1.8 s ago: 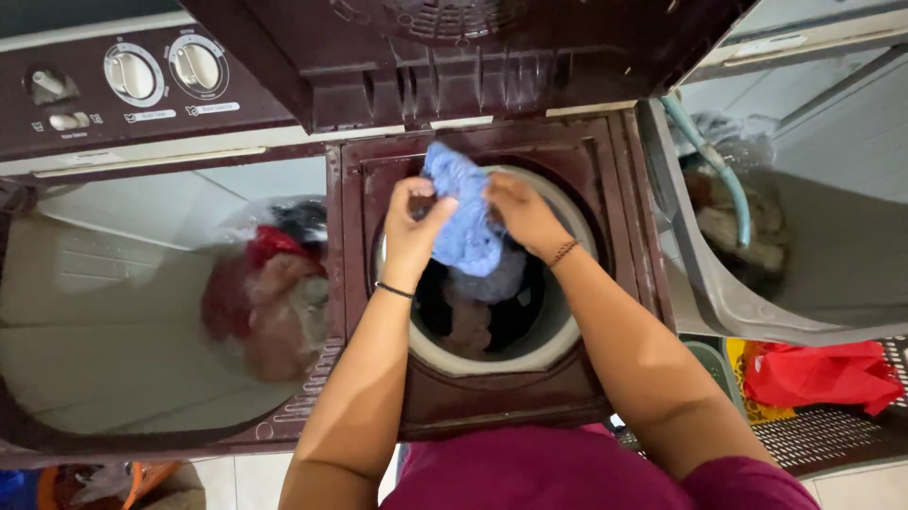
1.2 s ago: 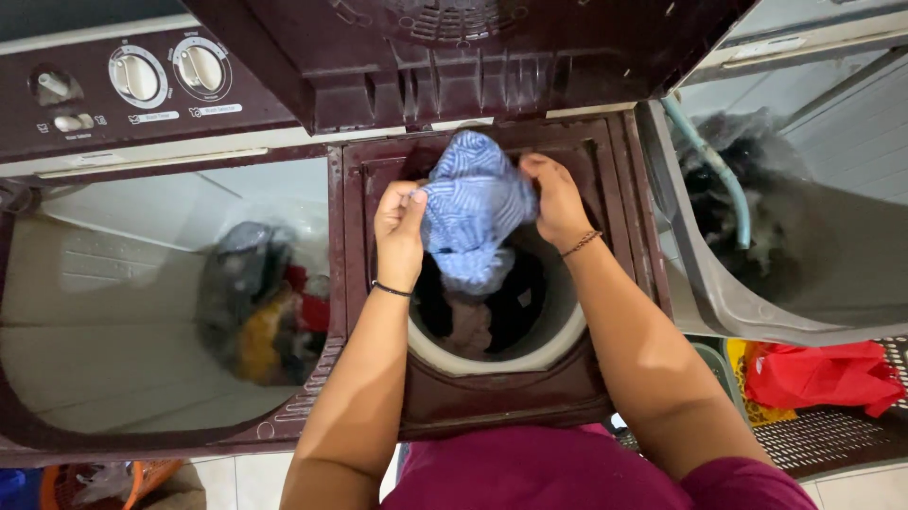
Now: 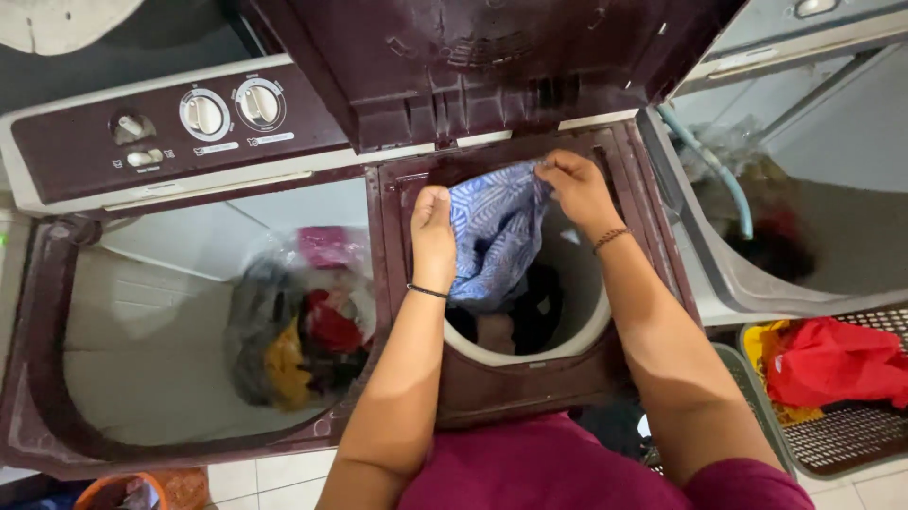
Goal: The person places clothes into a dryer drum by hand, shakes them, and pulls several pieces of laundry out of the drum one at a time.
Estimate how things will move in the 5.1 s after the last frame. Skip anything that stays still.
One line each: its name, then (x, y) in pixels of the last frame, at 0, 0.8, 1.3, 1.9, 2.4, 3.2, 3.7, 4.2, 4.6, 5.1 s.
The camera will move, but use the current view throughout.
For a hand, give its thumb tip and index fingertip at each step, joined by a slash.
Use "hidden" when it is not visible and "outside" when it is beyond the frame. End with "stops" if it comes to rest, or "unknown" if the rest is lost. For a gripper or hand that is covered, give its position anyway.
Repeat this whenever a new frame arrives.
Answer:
blue and white patterned garment: (495, 231) (461, 240) (484, 227) (512, 230) (480, 246) (486, 231) (493, 237) (493, 228) (513, 239) (482, 254)
left hand: (443, 191)/(454, 199) (401, 186)/(411, 185) (427, 203)/(419, 188) (507, 236)/(476, 205) (454, 213)/(458, 215) (446, 199)/(445, 199) (477, 217)/(482, 221) (438, 203)/(450, 207) (479, 220)/(477, 220) (484, 224)/(458, 197)
right hand: (542, 167)/(543, 175) (485, 258)/(485, 245) (537, 186)/(537, 177) (553, 189)/(562, 178) (520, 215)/(514, 211) (536, 196)/(540, 196) (524, 189)/(534, 176) (559, 175)/(566, 173) (563, 158)/(567, 165) (498, 214)/(503, 205)

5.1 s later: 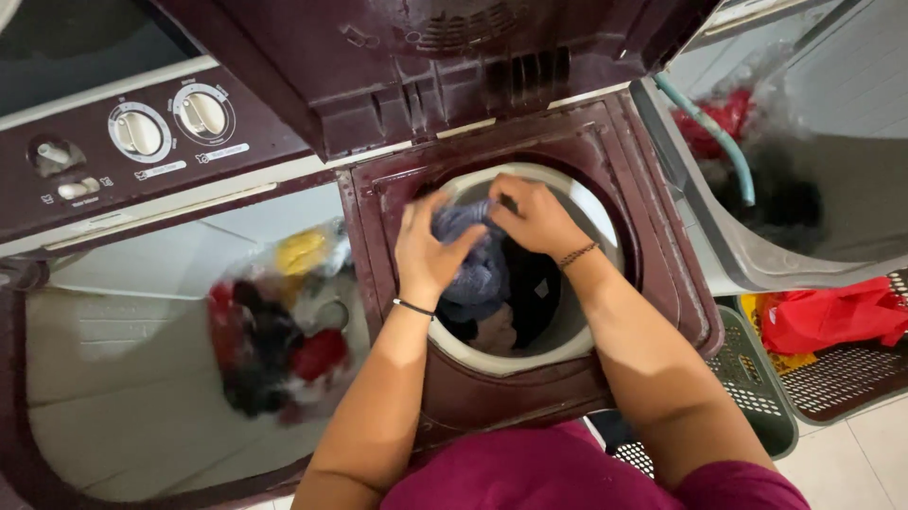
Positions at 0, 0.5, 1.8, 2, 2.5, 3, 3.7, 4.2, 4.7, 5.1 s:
blue and white patterned garment: (475, 261) (479, 255) (478, 228) (489, 229) (496, 221) (457, 221) (474, 229) (517, 241) (465, 247) (454, 246)
left hand: (475, 229)/(443, 202) (429, 216)/(430, 208) (385, 213)/(378, 198) (397, 213)/(395, 197) (489, 257)/(471, 205) (440, 224)/(448, 205) (469, 221)/(474, 210) (504, 273)/(497, 244) (437, 212)/(463, 213) (415, 203)/(455, 199)
right hand: (488, 214)/(493, 203) (510, 214)/(505, 200) (584, 186)/(569, 151) (577, 185)/(549, 137) (506, 211)/(489, 185) (494, 255)/(481, 234) (535, 246)/(522, 211) (526, 171)/(507, 181) (507, 270)/(509, 242) (496, 264)/(483, 239)

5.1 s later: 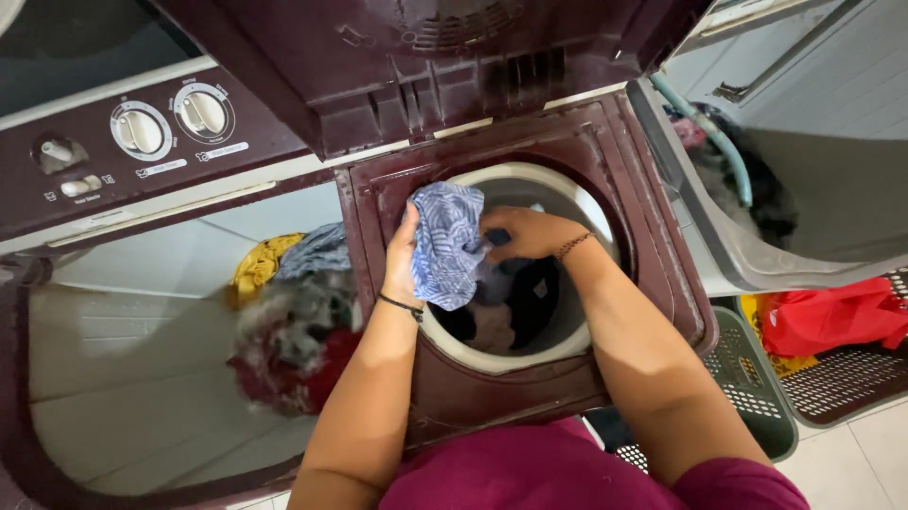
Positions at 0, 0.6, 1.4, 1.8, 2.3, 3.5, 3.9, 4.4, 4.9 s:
blue and white patterned garment: (448, 244) (502, 200) (468, 232) (496, 216) (495, 246) (460, 254) (479, 258) (483, 229) (495, 259)
left hand: (408, 201)/(449, 197) (444, 210)/(439, 235) (449, 227)/(446, 200) (421, 229)/(414, 209) (426, 223)/(431, 202) (445, 223)/(452, 211) (450, 223)/(462, 214) (436, 217)/(447, 205) (492, 239)/(476, 228)
right hand: (491, 262)/(478, 237) (557, 145)/(552, 147) (484, 208)/(477, 189) (561, 156)/(545, 154) (550, 180)/(537, 163) (484, 246)/(477, 248) (518, 294)/(497, 290) (516, 182)/(516, 180) (485, 218)/(488, 215)

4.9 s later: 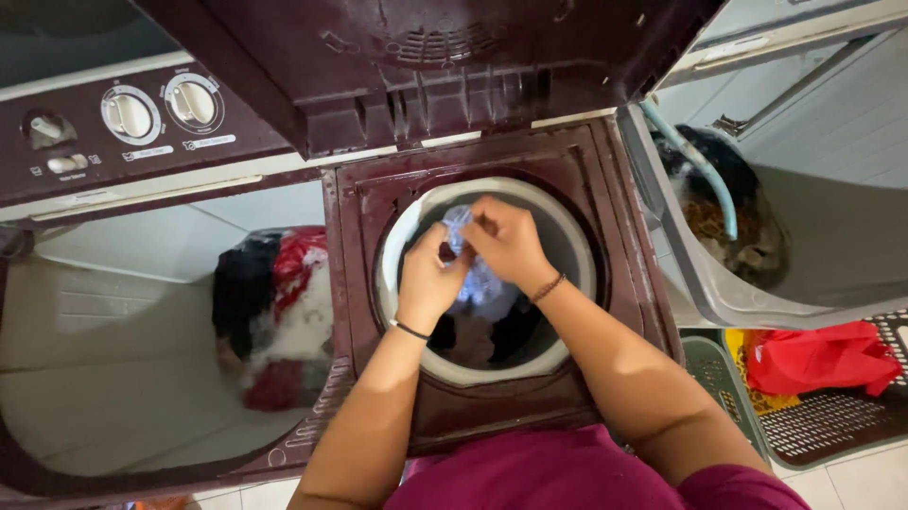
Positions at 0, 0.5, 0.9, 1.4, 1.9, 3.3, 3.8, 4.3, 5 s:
blue and white patterned garment: (475, 269) (450, 269) (472, 234) (454, 254) (462, 247) (449, 243) (476, 230) (484, 256) (458, 263)
left hand: (474, 249)/(460, 237) (418, 225)/(429, 218) (407, 216)/(419, 215) (430, 235)/(442, 250) (422, 217)/(411, 208) (410, 227)/(412, 229) (479, 256)/(456, 240) (434, 229)/(438, 231) (410, 222)/(415, 222)
right hand: (469, 227)/(473, 225) (468, 228)/(466, 226) (534, 166)/(539, 169) (462, 272)/(468, 264) (483, 212)/(488, 225) (472, 239)/(478, 237) (503, 194)/(506, 205) (514, 179)/(521, 186) (468, 248)/(477, 243)

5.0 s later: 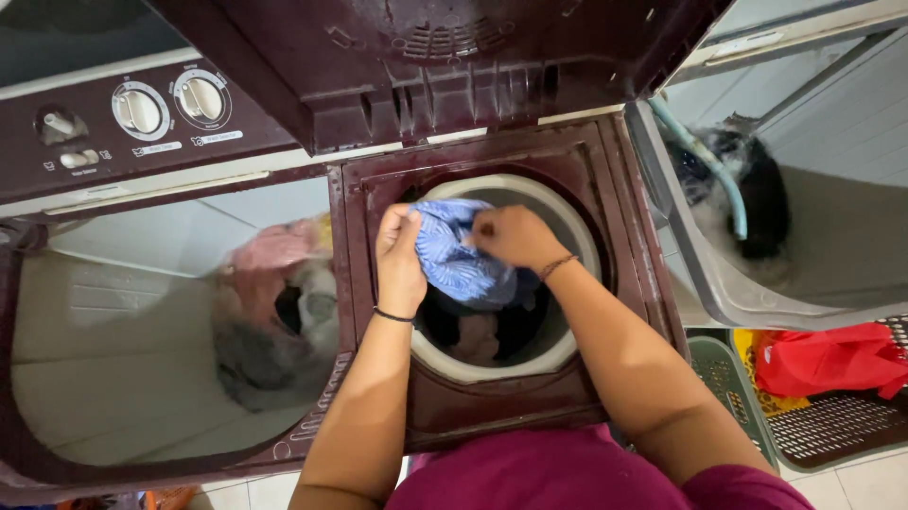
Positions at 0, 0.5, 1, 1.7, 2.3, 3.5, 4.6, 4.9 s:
blue and white patterned garment: (463, 258) (466, 230) (459, 233) (448, 226) (463, 246) (449, 228) (488, 269) (496, 278)
left hand: (415, 215)/(419, 216) (470, 232)/(412, 201) (431, 218)/(436, 218) (408, 210)/(404, 210) (449, 222)/(449, 222) (345, 206)/(348, 210) (461, 263)/(478, 241) (465, 272)/(485, 215)
right hand: (472, 242)/(482, 238) (497, 190)/(500, 206) (473, 218)/(477, 196) (501, 180)/(502, 189) (466, 233)/(476, 221) (521, 183)/(515, 147) (495, 226)/(477, 189) (491, 222)/(483, 213)

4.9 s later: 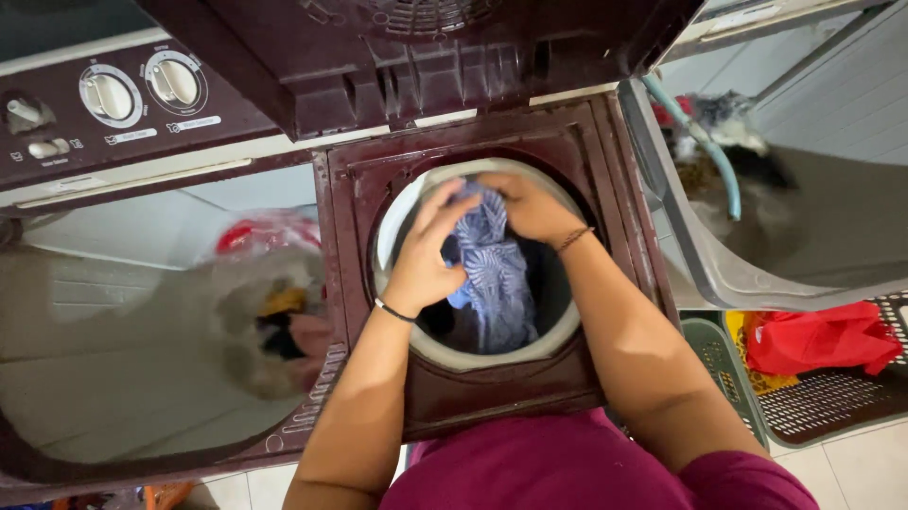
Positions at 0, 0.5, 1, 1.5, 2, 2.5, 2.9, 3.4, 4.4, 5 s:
blue and white patterned garment: (490, 266) (509, 229) (466, 247) (492, 207) (454, 210) (455, 217) (456, 227) (474, 214) (582, 244) (669, 297)
left hand: (458, 261)/(477, 203) (440, 227)/(437, 206) (443, 231)/(437, 222) (470, 246)/(436, 171) (390, 205)/(403, 203) (434, 219)/(427, 188) (431, 211)/(430, 191) (422, 221)/(409, 193) (479, 295)/(452, 210) (505, 337)/(513, 236)
right hand: (483, 208)/(475, 199) (558, 157)/(540, 176) (474, 263)/(450, 179) (562, 157)/(538, 139) (524, 166)/(521, 122) (475, 200)/(459, 192) (463, 240)/(454, 195) (512, 174)/(506, 147) (608, 231)/(602, 211) (726, 279)/(724, 257)

